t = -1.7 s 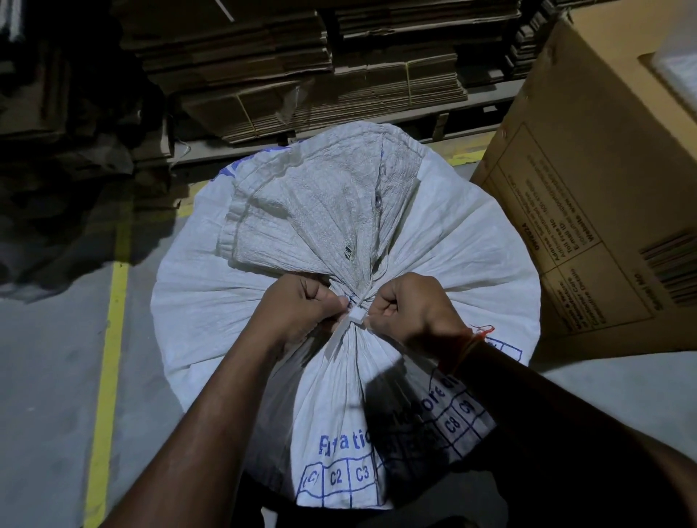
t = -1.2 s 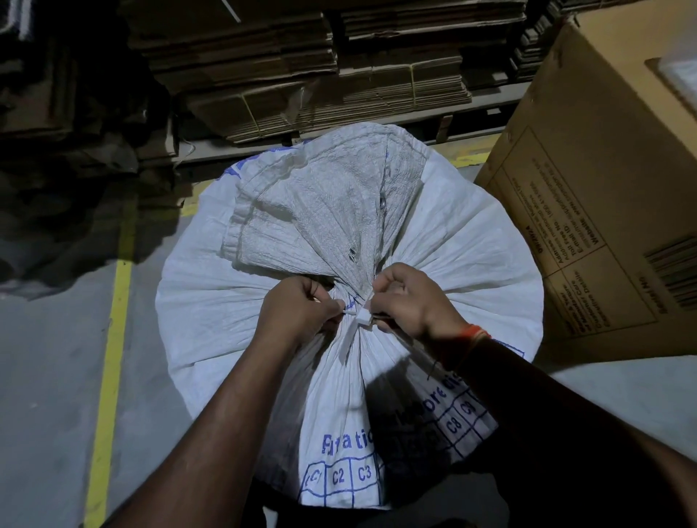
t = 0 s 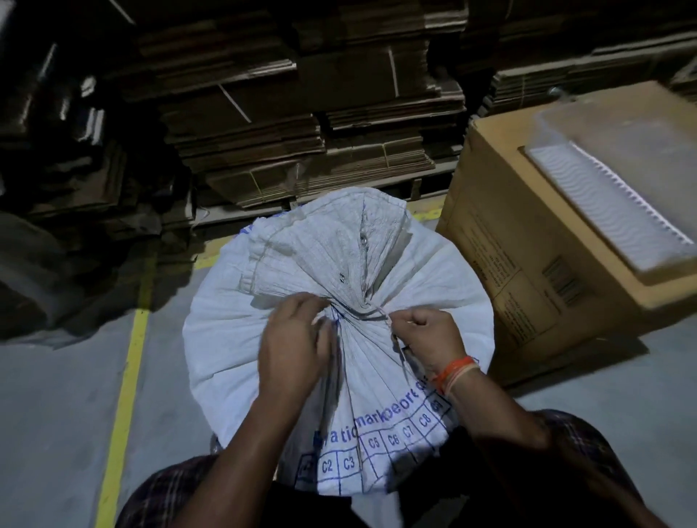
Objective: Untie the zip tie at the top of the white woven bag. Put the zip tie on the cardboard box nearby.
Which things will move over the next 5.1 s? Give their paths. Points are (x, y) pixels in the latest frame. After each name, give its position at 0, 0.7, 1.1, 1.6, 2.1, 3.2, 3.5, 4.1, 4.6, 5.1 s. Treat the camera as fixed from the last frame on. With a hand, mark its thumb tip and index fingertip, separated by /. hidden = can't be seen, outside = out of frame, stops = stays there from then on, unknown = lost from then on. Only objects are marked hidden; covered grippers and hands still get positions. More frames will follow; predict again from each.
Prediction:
white zip tie: (383, 318) (502, 370) (511, 328) (631, 211) (678, 127) (661, 209) (661, 209) (661, 209) (661, 209) hidden
white woven bag: (340, 337) (572, 242) stops
translucent plastic lid: (632, 158) (632, 158) (632, 158) (632, 158) (632, 158) (644, 208) (656, 205) (692, 168) (662, 164) (621, 183)
left hand: (324, 324)/(327, 306) (427, 345)/(433, 330) (433, 351)/(455, 331) (540, 220)/(532, 225) (630, 139)/(609, 127) (636, 131)/(644, 136) (646, 137)/(646, 138) (667, 82)/(670, 79) (625, 63)/(631, 60) (575, 95)/(586, 93)
right hand: (394, 322)/(389, 326) (516, 402)/(519, 395) (534, 376)/(536, 375) (647, 291)/(648, 278) (683, 171)/(693, 169) outside outside outside outside (687, 215)/outside

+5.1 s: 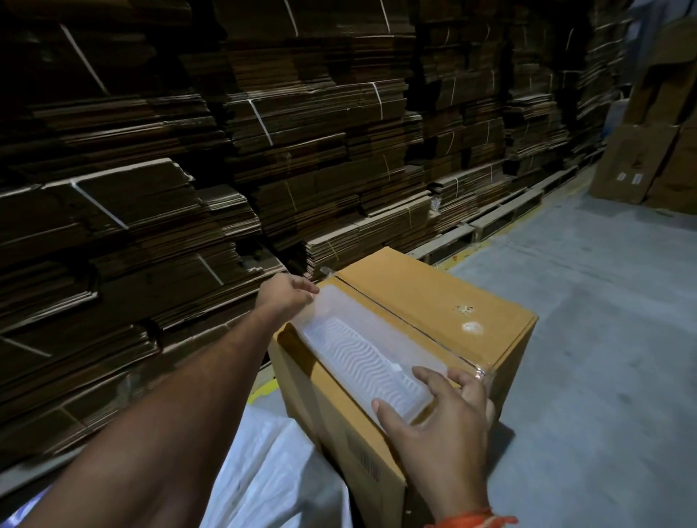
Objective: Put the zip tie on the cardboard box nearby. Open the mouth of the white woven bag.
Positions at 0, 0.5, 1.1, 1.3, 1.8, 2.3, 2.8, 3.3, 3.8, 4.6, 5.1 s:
white woven bag: (272, 479) (272, 479) (272, 479) (272, 479) (272, 479) (272, 479) (272, 479) (272, 479) (272, 479) outside outside
translucent plastic lid: (368, 351) (369, 354) (369, 354) (368, 355) (369, 351) (368, 352) (365, 355) (368, 354) (386, 318) stops
left hand: (311, 294)/(318, 291) (313, 301)/(316, 296) (311, 302)/(310, 294) (298, 303)/(298, 300) (293, 310)/(289, 304) (294, 315)/(289, 307) (313, 298)/(325, 294) (308, 304)/(316, 296) (156, 498)/(170, 486) outside outside
right hand: (376, 404)/(410, 369) (397, 390)/(425, 365) (418, 379)/(434, 356) (416, 399)/(430, 377) (399, 417)/(408, 409) (400, 418)/(408, 417) (435, 377)/(440, 362) (430, 374)/(441, 359) (333, 525)/(329, 503) outside (123, 526)/(135, 499)

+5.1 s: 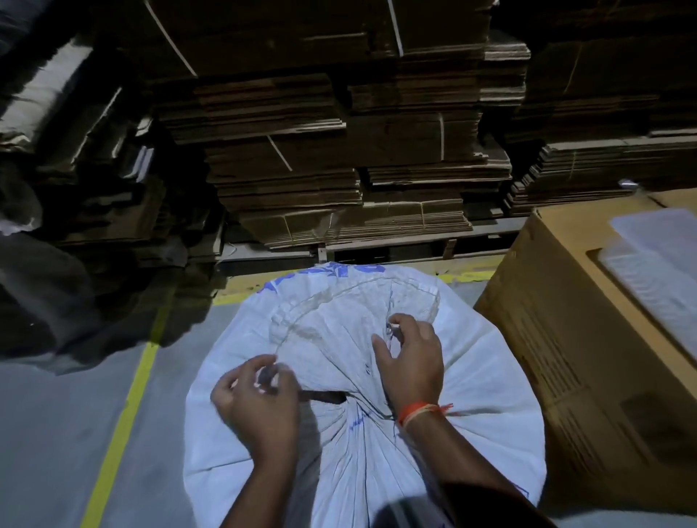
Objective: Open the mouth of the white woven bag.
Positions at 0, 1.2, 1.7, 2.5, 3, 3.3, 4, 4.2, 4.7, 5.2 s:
white woven bag: (359, 397) (364, 470) outside (373, 509) (373, 508) (368, 526) (373, 517) (373, 510) (358, 489) (361, 428)
left hand: (283, 373)/(277, 360) (310, 438)/(307, 429) outside (272, 424)/(268, 412) (274, 441)/(274, 419) (271, 452)/(272, 434) (245, 509)/(233, 485) outside (321, 427)/(329, 400) (324, 423)/(345, 397)
right hand: (376, 338)/(388, 323) (434, 412)/(432, 401) (466, 514)/(467, 510) (472, 525)/outside outside (566, 487)/(567, 504) (537, 407)/(526, 377) (552, 397)/(550, 374) (499, 448)/(496, 443) (396, 390)/(369, 374)

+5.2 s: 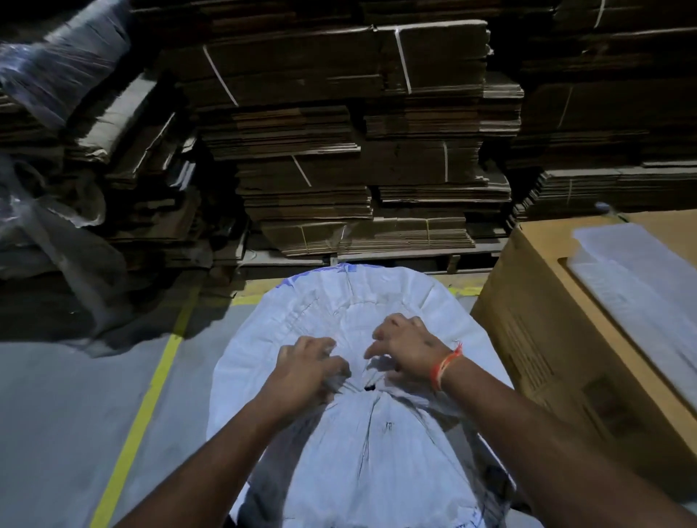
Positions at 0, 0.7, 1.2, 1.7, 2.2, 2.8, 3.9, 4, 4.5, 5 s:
white woven bag: (359, 397) (359, 388) (364, 399) (366, 400) (358, 424) (356, 418) (370, 398) (371, 400) (369, 406) (362, 404)
left hand: (328, 391)/(347, 371) (285, 458)/(284, 457) (331, 365)/(345, 349) (343, 350)/(358, 347) (235, 354)/(243, 350) (271, 363)/(274, 345) (310, 277)/(315, 275) (306, 271)/(314, 272) (317, 288)/(328, 285) (317, 377)/(314, 321)
right hand: (391, 368)/(369, 354) (416, 312)/(414, 310) (399, 337)/(393, 333) (412, 391)/(400, 373) (490, 361)/(476, 354) (470, 346)/(472, 329) (465, 463)/(457, 424) (478, 475)/(467, 435) (461, 465)/(455, 429) (410, 356)/(399, 326)

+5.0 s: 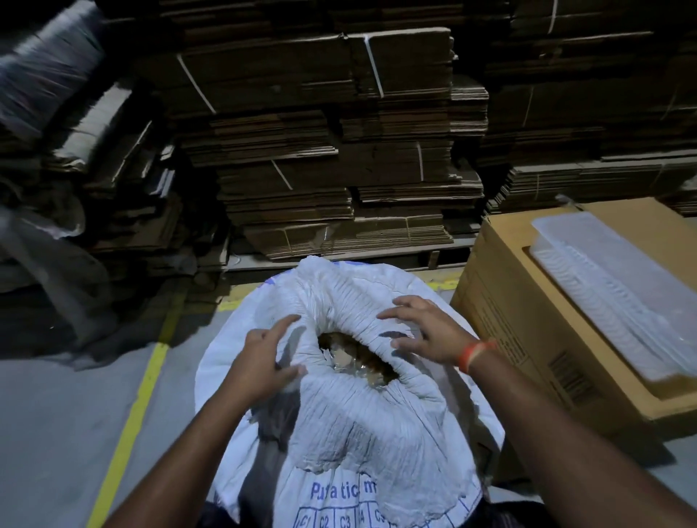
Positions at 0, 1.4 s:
left hand: (305, 370)/(300, 317) (300, 374)/(308, 345)
right hand: (391, 344)/(380, 317) (394, 375)/(398, 359)

